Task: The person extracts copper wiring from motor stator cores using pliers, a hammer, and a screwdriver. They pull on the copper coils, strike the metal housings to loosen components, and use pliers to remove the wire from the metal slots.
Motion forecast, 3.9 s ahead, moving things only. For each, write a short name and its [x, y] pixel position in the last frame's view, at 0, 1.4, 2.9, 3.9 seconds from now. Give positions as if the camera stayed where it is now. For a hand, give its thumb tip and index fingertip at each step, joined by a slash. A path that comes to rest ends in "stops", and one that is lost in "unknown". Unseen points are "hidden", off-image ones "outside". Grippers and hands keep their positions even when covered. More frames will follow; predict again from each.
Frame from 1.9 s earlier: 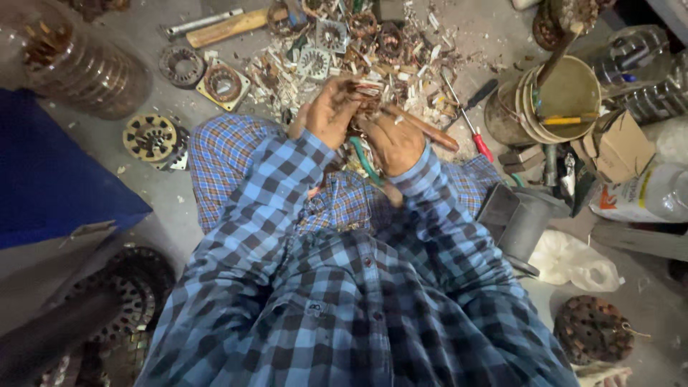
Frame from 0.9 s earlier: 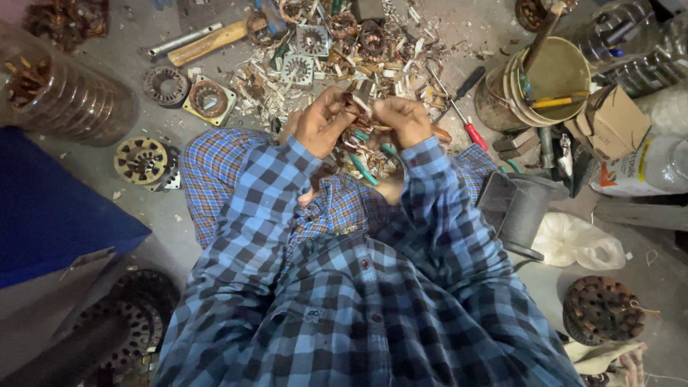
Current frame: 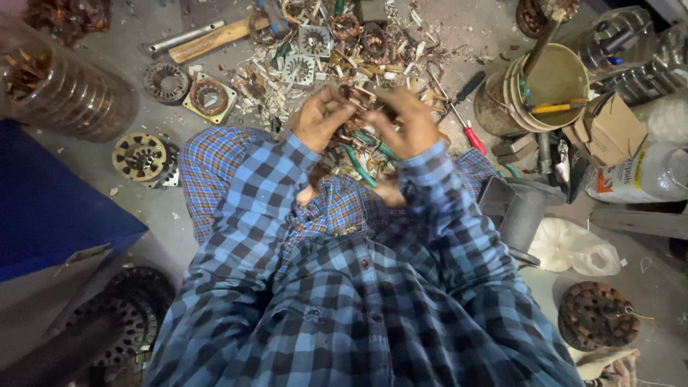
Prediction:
small hammer with dark brown handle: [447, 140] [447, 140] [388, 115] [386, 101]
copper coil bundle with white insulation: [359, 100] [336, 106] hidden hidden
left hand: [352, 107]/[349, 103] [335, 96]/[336, 92] unknown
right hand: [369, 117]/[375, 98] [408, 113]/[407, 112] [347, 116]/[343, 112] [395, 110]/[397, 98]

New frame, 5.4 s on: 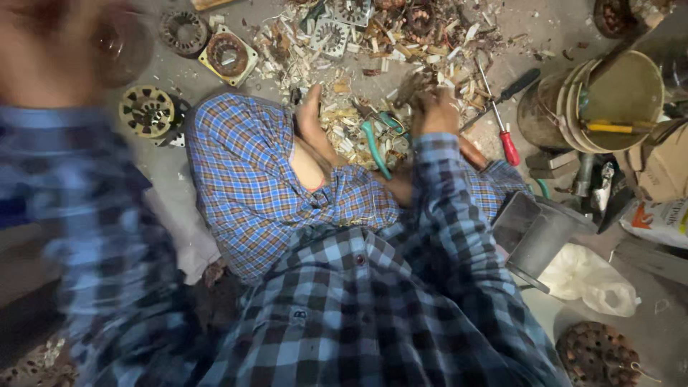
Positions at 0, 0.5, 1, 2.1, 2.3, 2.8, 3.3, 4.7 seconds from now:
small copper wire clump: hidden hidden hidden hidden [457, 90] [413, 77] [418, 86] [410, 113]
right hand: [415, 109]/[415, 95] [390, 89]/[391, 86] [389, 103]/[383, 97] [433, 91]/[441, 78] [441, 81]/[448, 76] [426, 79]/[428, 66] [429, 89]/[434, 77] [419, 112]/[422, 99]

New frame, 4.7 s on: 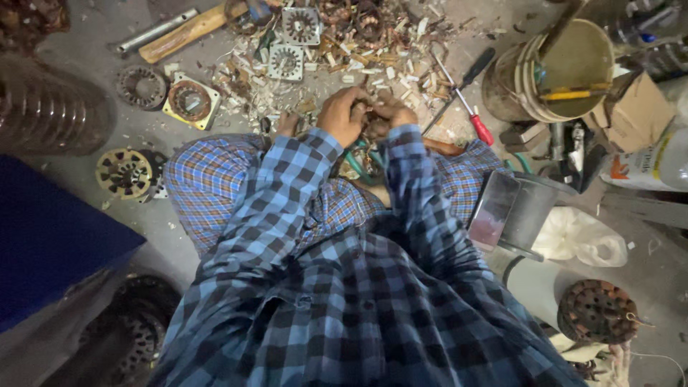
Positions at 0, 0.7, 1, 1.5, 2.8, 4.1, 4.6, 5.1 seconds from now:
small hammer with dark brown handle: [436, 145] [436, 145] [436, 145] [436, 145] [436, 145] [373, 79] [365, 94] [361, 100]
small copper wire clump: [369, 108] [377, 109] [373, 116] hidden [328, 80] [319, 83] [318, 83] [322, 87]
left hand: [362, 107]/[367, 100] [372, 112]/[379, 100] [366, 127]/[378, 113] [304, 81]/[307, 78] [321, 72]/[318, 72] [318, 85]/[314, 84] [315, 80]/[314, 79] [320, 86]/[315, 87]
right hand: [377, 104]/[377, 92] [392, 98]/[395, 86] [440, 89]/[438, 78] [367, 87]/[369, 82] [350, 89]/[350, 83] [375, 91]/[377, 68] [361, 99]/[352, 80] [358, 109]/[358, 85]

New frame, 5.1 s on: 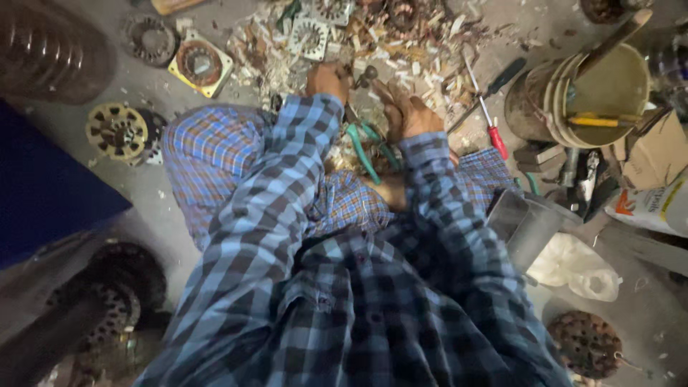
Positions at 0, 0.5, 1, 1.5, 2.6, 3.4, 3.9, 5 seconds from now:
small hammer with dark brown handle: [391, 99] [402, 96] [406, 99] [367, 55] [413, 119] [398, 83] [396, 80] [395, 93]
small copper winding piece: hidden hidden hidden hidden [376, 107] [361, 72] [364, 62] [365, 69]
left hand: [348, 74]/[344, 74] [346, 67]/[339, 69] outside unknown
right hand: [389, 110]/[393, 84] [396, 107]/[401, 83] [405, 109]/[413, 91] [366, 53]/[357, 36] [396, 105]/[402, 89] [392, 99]/[396, 65] [391, 103]/[389, 63] [391, 108]/[392, 75]

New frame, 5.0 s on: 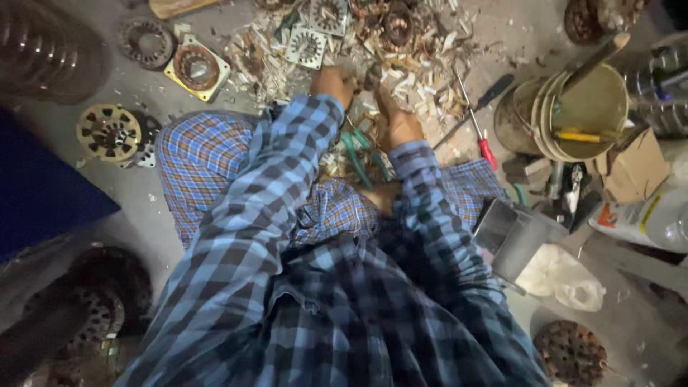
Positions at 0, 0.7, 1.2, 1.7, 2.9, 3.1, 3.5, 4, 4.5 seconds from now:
small hammer with dark brown handle: [385, 102] [403, 105] [382, 95] [384, 86] [392, 73] [379, 104] [385, 78] [384, 81] [391, 99]
small copper winding piece: [356, 81] [348, 73] hidden hidden hidden [344, 91] [347, 86] [351, 80] [354, 74]
left hand: [354, 75]/[350, 70] [349, 74]/[351, 64] [337, 86]/[328, 80] [332, 78]/[325, 78] [344, 83]/[329, 79] [345, 83]/[329, 79] [345, 84]/[330, 77] [347, 79]/[333, 75] [353, 79]/[345, 70]
right hand: [381, 116]/[381, 86] [390, 134]/[413, 103] [379, 129]/[396, 96] [383, 123]/[388, 91] [390, 117]/[393, 92] [386, 125]/[389, 105] [386, 121]/[391, 95] [385, 120]/[388, 94] [391, 128]/[392, 99]

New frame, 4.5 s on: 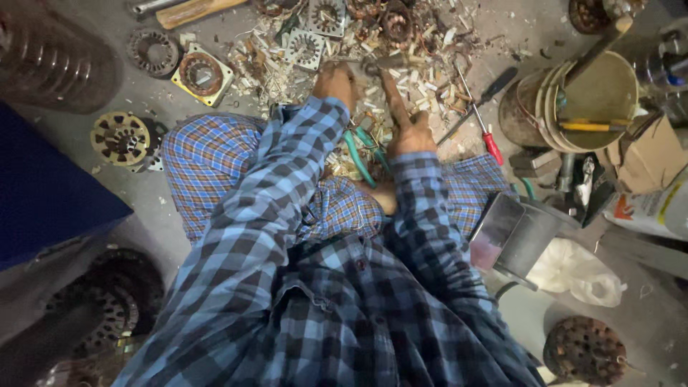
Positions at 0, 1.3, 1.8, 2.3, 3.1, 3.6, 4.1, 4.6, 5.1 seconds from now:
small copper winding piece: [358, 75] [374, 194] [370, 204] [376, 194] [391, 195] [344, 172] [363, 177] [340, 150] hidden
left hand: [356, 81]/[348, 72] [363, 189]/[359, 182] [357, 211]/[350, 206] [362, 204]/[357, 196] [382, 213]/[379, 207] [350, 158]/[351, 149] [354, 166]/[359, 164] [341, 155]/[342, 146] [55, 82]/[45, 83]
right hand: [395, 128]/[395, 99] [384, 212]/[391, 196] [435, 178]/[439, 166] [393, 200]/[383, 200] [413, 169]/[406, 171] [395, 165]/[387, 168] [363, 192]/[368, 189] [399, 168]/[396, 166] [378, 170]/[388, 151]

